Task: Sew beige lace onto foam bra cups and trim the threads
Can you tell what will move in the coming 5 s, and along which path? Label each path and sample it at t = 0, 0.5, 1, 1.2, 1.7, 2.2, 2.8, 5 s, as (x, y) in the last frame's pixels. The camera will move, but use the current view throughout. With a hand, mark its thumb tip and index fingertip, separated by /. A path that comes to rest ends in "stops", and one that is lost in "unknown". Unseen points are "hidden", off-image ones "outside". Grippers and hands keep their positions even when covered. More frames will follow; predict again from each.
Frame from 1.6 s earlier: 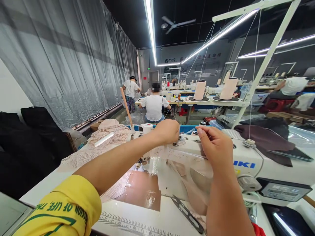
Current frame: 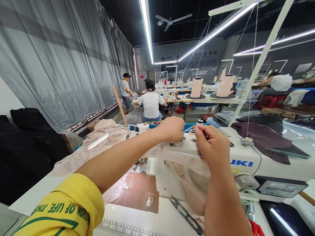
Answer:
beige lace-covered foam bra cup: (113, 191) (113, 191) (113, 191) (113, 191) (113, 191) (113, 191) (113, 191) (105, 183)
left hand: (180, 132)/(179, 134) (171, 133)/(170, 136) (172, 140)/(170, 142) (173, 131)/(172, 134) (170, 136)/(168, 140) (176, 140)/(173, 145) (180, 140)/(176, 144) (101, 196)/(109, 193)
right hand: (196, 129)/(192, 129) (196, 128)/(191, 129) (196, 128)/(191, 130) (196, 129)/(191, 130) (196, 129)/(191, 130) (197, 128)/(191, 130) (197, 129)/(191, 130) (167, 189)/(163, 183)

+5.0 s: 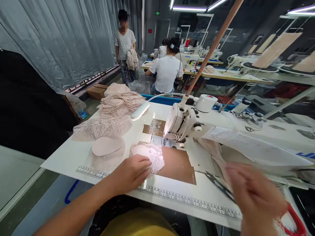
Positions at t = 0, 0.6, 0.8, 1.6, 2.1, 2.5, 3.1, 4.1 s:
beige lace-covered foam bra cup: (149, 158) (152, 167) (153, 166) (151, 158) (152, 153) (149, 153) (151, 151) (150, 149)
left hand: (149, 171)/(154, 168) (159, 157)/(163, 153) (160, 153)/(165, 150) (154, 149)/(164, 145) (158, 153)/(155, 158) (155, 151)/(152, 154) (155, 158)/(158, 160) (155, 163)/(163, 161)
right hand: (237, 176)/(234, 170) (171, 158)/(163, 151) (171, 159)/(163, 153) (170, 154)/(163, 150) (172, 154)/(166, 153) (168, 160)/(161, 157) (172, 173)/(162, 166) (175, 170)/(164, 162)

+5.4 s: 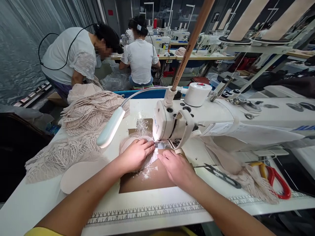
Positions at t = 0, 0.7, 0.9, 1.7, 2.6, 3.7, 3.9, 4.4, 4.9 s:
beige lace-covered foam bra cup: (140, 151) (138, 145) (137, 144) (142, 151) (141, 157) (142, 153) (143, 148) (142, 148) (142, 168)
left hand: (148, 156)/(157, 147) (147, 152)/(157, 147) (147, 150)/(156, 146) (143, 136)/(146, 129) (140, 149)/(145, 152) (144, 149)/(141, 152) (140, 147)/(148, 144) (143, 146)/(149, 143) (149, 162)/(145, 159)
right hand: (169, 162)/(159, 157) (167, 158)/(156, 150) (166, 157)/(156, 151) (164, 156)/(156, 152) (165, 157)/(156, 153) (165, 157)/(156, 153) (165, 157)/(156, 152) (165, 157)/(156, 151) (164, 159)/(155, 156)

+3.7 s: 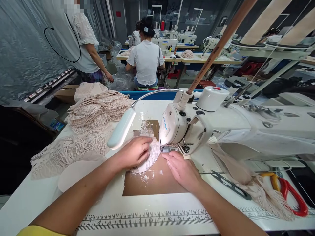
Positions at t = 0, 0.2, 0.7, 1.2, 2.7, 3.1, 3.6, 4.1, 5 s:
beige lace-covered foam bra cup: (148, 155) (148, 151) (148, 150) (147, 171) (150, 168) (149, 165) (148, 162) (142, 190) (150, 190)
left hand: (150, 151)/(147, 155) (146, 149)/(153, 146) (149, 149)/(155, 146) (154, 165)/(150, 162) (156, 164)/(153, 164) (155, 161)/(154, 159) (154, 161)/(153, 150) (148, 170)/(142, 167) (150, 163)/(149, 167)
right hand: (171, 161)/(161, 156) (171, 161)/(161, 155) (171, 161)/(161, 155) (170, 163)/(161, 159) (172, 162)/(161, 156) (170, 163)/(161, 158) (165, 168)/(160, 167) (160, 182)/(167, 191) (170, 170)/(171, 177)

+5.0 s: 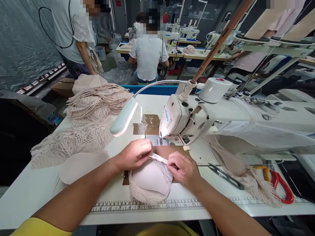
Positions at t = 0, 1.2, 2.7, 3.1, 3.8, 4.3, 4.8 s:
beige lace-covered foam bra cup: (150, 179) (153, 177) outside outside outside hidden hidden
left hand: (150, 154)/(149, 157) (144, 154)/(138, 156) (187, 145)/(182, 151) (139, 161)/(132, 168) (176, 139)/(169, 147) (181, 150)/(168, 156) (159, 172)/(163, 158)
right hand: (170, 161)/(170, 168) (171, 160)/(171, 167) (166, 160)/(176, 168) (165, 160)/(173, 168) (168, 167)/(177, 174) (171, 160)/(171, 159) (184, 154)/(179, 154)

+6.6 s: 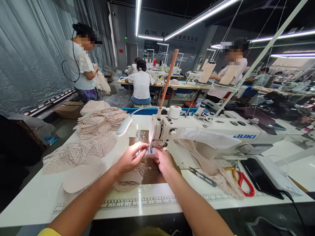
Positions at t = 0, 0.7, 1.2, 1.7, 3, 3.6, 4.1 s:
black thread snips: (202, 177) (202, 177) (197, 169) (209, 171) (187, 164) (187, 164) hidden
left hand: (146, 150)/(151, 147) (155, 169)/(157, 172) (152, 163)/(150, 169) (153, 165)/(151, 170) (149, 143)/(145, 147) (148, 149)/(147, 156) (148, 150)/(148, 155)
right hand: (154, 145)/(152, 145) (170, 174)/(171, 180) (201, 174)/(191, 167) (202, 171)/(198, 163) (160, 155)/(156, 151) (153, 151)/(151, 151) (155, 154)/(153, 153)

